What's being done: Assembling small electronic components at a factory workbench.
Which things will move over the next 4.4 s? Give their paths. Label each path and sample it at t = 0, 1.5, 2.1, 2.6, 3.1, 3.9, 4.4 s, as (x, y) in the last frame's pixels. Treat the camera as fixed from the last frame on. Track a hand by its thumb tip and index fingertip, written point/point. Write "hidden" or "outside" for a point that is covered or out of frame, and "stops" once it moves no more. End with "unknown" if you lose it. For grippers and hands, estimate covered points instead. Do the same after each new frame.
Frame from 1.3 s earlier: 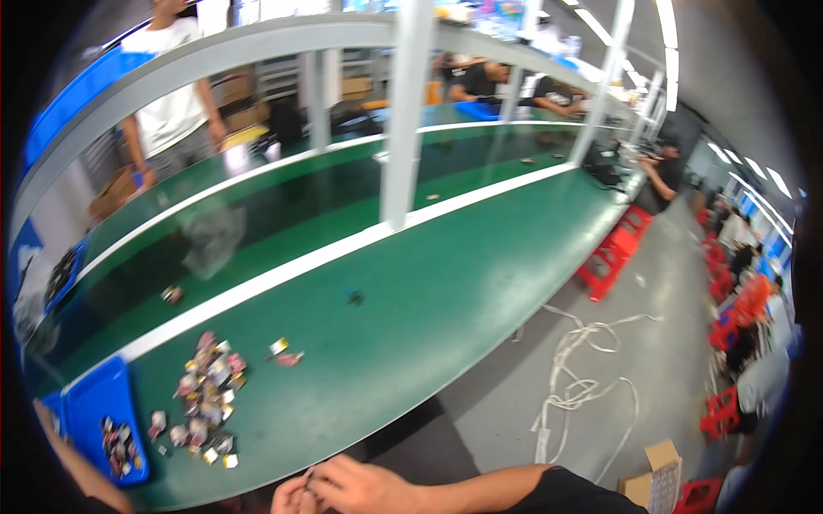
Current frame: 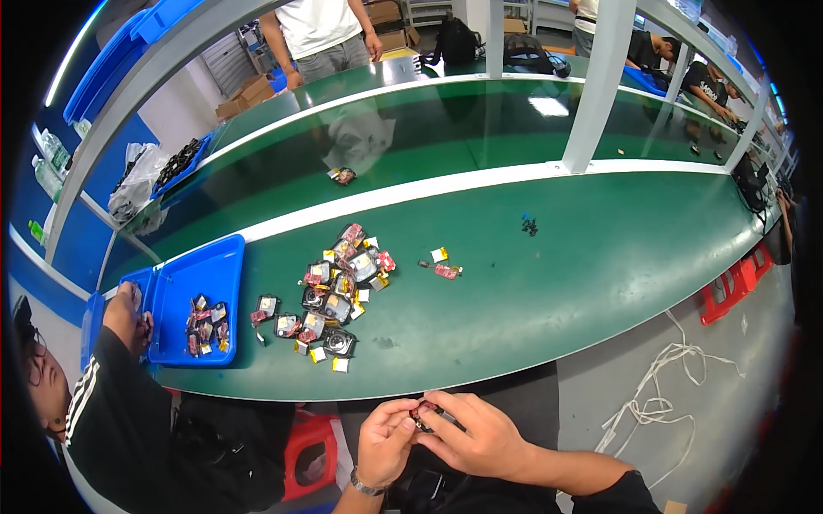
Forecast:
small black casing with red circuit board: (422, 416) (513, 145) stops
black casing with circuit board and battery: (351, 236) (351, 236) (368, 219) (437, 392) (430, 391) (437, 394) (460, 360)
left hand: (406, 421)/(407, 403) (413, 438)/(424, 428) (417, 442)/(426, 433) (423, 388)/(432, 367) (415, 392)/(414, 358) (431, 402)/(426, 374) (453, 378)/(459, 365)
right hand: (429, 436)/(426, 411) (379, 174)/(379, 146) (380, 216)/(383, 211) (447, 372)/(444, 361) (448, 393)/(441, 370) (455, 412)/(451, 404) (471, 376)/(468, 367)

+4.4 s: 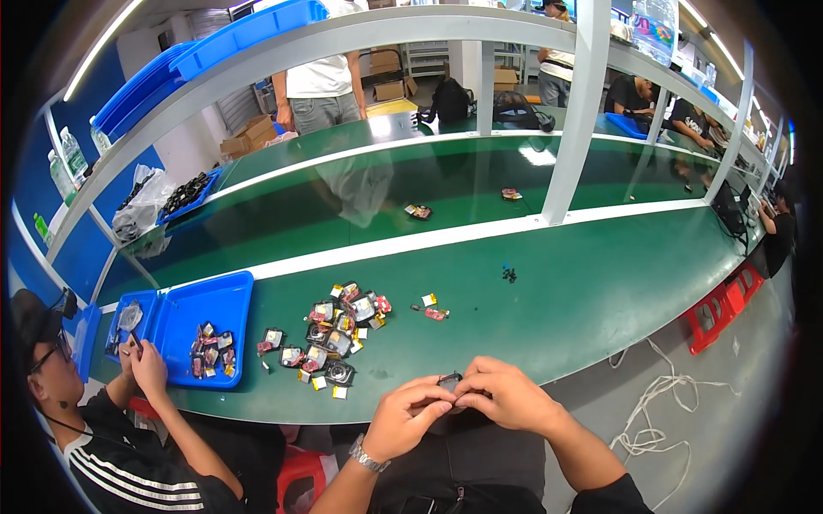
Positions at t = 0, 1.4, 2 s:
left hand: (444, 405)/(449, 394) (446, 326)/(444, 325) (432, 384)/(428, 373)
right hand: (460, 402)/(458, 395) (469, 386)/(467, 381) (461, 384)/(459, 379)

